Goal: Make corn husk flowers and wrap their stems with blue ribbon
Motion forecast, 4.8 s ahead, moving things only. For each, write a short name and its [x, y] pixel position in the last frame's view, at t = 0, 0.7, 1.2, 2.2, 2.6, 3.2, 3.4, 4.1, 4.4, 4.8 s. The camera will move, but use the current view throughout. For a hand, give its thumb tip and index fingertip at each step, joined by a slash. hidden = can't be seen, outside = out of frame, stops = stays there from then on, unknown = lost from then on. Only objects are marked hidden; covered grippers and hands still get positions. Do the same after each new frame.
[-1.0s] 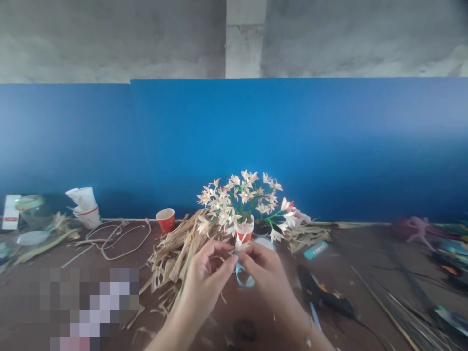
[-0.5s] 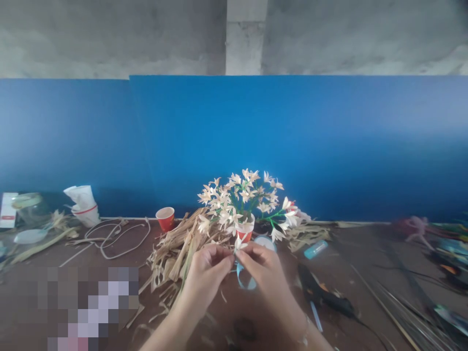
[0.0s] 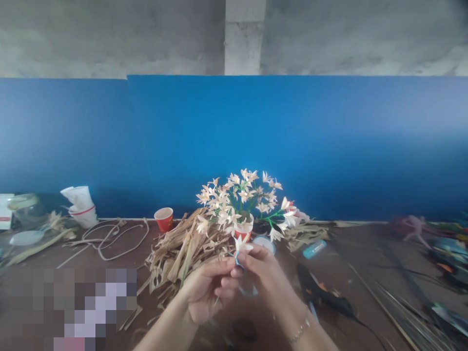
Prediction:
corn husk flower sprig on wire stem: [239, 251] [237, 247] [239, 249] [238, 248] [241, 249] [243, 247] [244, 247] [247, 245] [245, 250] [239, 244]
light blue ribbon strip: [242, 278] [240, 274] [242, 279] [242, 282] [243, 282] [241, 280] [243, 280] [242, 274] [241, 275] [237, 269]
left hand: [235, 264]/[239, 263] [235, 254]/[232, 261] [238, 262]/[235, 266] [235, 256]/[234, 265] [240, 260]/[238, 267] [228, 256]/[235, 258] [228, 254]/[235, 253] [234, 254]/[236, 257] [241, 261]/[234, 262] [226, 251]/[229, 256]
right hand: [237, 255]/[237, 259] [236, 249]/[236, 255] [238, 253]/[239, 260] [235, 251]/[238, 257] [236, 250]/[241, 259] [235, 246]/[240, 254] [236, 246]/[241, 254] [239, 253]/[241, 253] [235, 258]/[237, 254] [253, 253]/[250, 242]

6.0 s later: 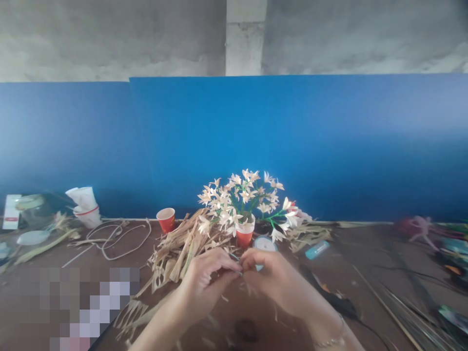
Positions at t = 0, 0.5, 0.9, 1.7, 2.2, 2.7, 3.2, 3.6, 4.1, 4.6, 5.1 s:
left hand: [236, 270]/[244, 275] [230, 259]/[234, 265] [232, 263]/[237, 257] [231, 264]/[234, 264] [232, 266]/[237, 268] [232, 263]/[233, 269] [233, 262]/[229, 265] [229, 260]/[233, 263] [232, 260]/[231, 268] [232, 259]/[229, 259] [240, 269]/[240, 275]
right hand: [242, 273]/[244, 283] [244, 264]/[239, 259] [246, 259]/[241, 264] [244, 259]/[240, 266] [241, 269]/[240, 277] [243, 267]/[238, 268] [243, 258]/[240, 262] [240, 261]/[237, 270] [241, 265]/[236, 261] [244, 254]/[241, 261] [248, 270]/[247, 283]

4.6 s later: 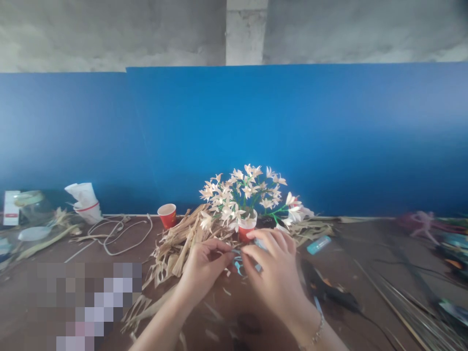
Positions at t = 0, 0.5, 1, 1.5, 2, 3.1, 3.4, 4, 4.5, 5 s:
light blue ribbon strip: [238, 265] [243, 271] [242, 270] [239, 265] [244, 274] [241, 267] stops
left hand: [235, 255]/[232, 255] [244, 265]/[243, 271] [239, 254]/[237, 258] [239, 254]/[237, 252] [244, 267]/[242, 273] [242, 256]/[236, 255] [240, 258]/[241, 261] [244, 264]/[242, 270] [242, 255]/[236, 258] [241, 259]/[240, 260]
right hand: [247, 250]/[244, 257] [251, 266]/[250, 279] [249, 253]/[244, 258] [248, 251]/[243, 256] [249, 268]/[248, 278] [249, 252]/[245, 262] [247, 257]/[244, 266] [250, 268]/[246, 272] [249, 252]/[245, 261] [248, 257]/[246, 268]

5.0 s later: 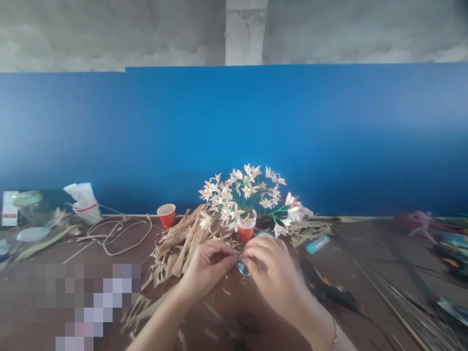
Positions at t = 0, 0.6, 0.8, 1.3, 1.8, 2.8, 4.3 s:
corn husk flower sprig on wire stem: [238, 254] [238, 255] [238, 255] [238, 252] [239, 252] [236, 253] [231, 290]
light blue ribbon strip: [241, 267] [244, 269] [242, 266] [244, 269] [239, 265] [238, 268] [242, 277]
left hand: [241, 258]/[239, 260] [244, 267]/[240, 273] [241, 261]/[237, 269] [242, 253]/[234, 262] [237, 255]/[238, 251] [240, 254]/[233, 258] [235, 293]/[233, 294]
right hand: [248, 257]/[246, 267] [248, 270]/[248, 283] [247, 267]/[244, 268] [249, 250]/[246, 261] [247, 252]/[244, 259] [248, 251]/[243, 262] [248, 262]/[243, 270]

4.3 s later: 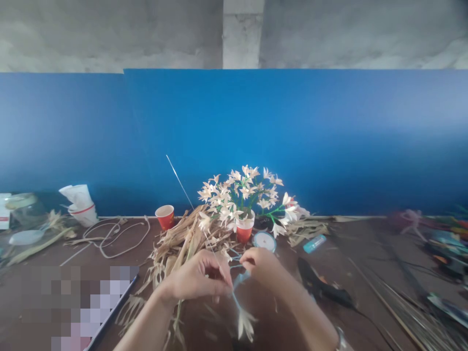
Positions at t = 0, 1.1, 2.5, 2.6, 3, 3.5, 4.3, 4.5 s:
corn husk flower sprig on wire stem: [231, 290] [232, 280] [237, 260] [237, 260] [236, 261] [236, 263] [232, 252] [233, 249]
light blue ribbon strip: [241, 277] [238, 279] [235, 271] [235, 271] [233, 272] [232, 273] [231, 267] [235, 265]
left hand: [235, 293]/[233, 294] [232, 277]/[229, 279] [236, 257]/[228, 261] [236, 258]/[228, 261] [234, 261]/[229, 264] [233, 264]/[228, 263] [229, 251]/[222, 256] [230, 249]/[225, 255]
right hand: [247, 263]/[242, 270] [245, 268]/[241, 273] [241, 261]/[241, 264] [241, 262]/[241, 265] [239, 268]/[241, 270] [236, 271]/[238, 268] [253, 246]/[245, 242] [250, 251]/[241, 242]

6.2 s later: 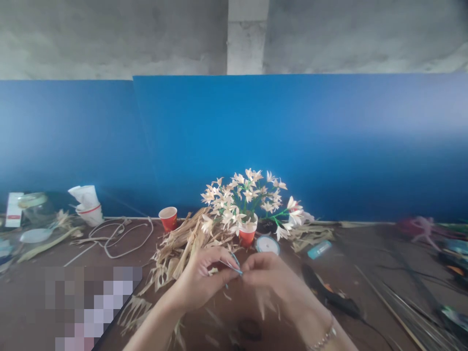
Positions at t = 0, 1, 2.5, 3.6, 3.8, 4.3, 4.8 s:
corn husk flower sprig on wire stem: [238, 270] [238, 254] stops
light blue ribbon strip: [240, 274] [240, 282] [240, 279] [240, 282] [241, 283] [238, 281] [241, 284]
left hand: [238, 271]/[239, 274] [239, 257]/[235, 264] [239, 261]/[239, 261] [243, 261]/[236, 265] [242, 258]/[234, 267] [239, 263]/[239, 268] [240, 261]/[233, 266]
right hand: [242, 278]/[243, 278] [246, 258]/[238, 265] [247, 258]/[242, 267] [246, 258]/[239, 263] stops

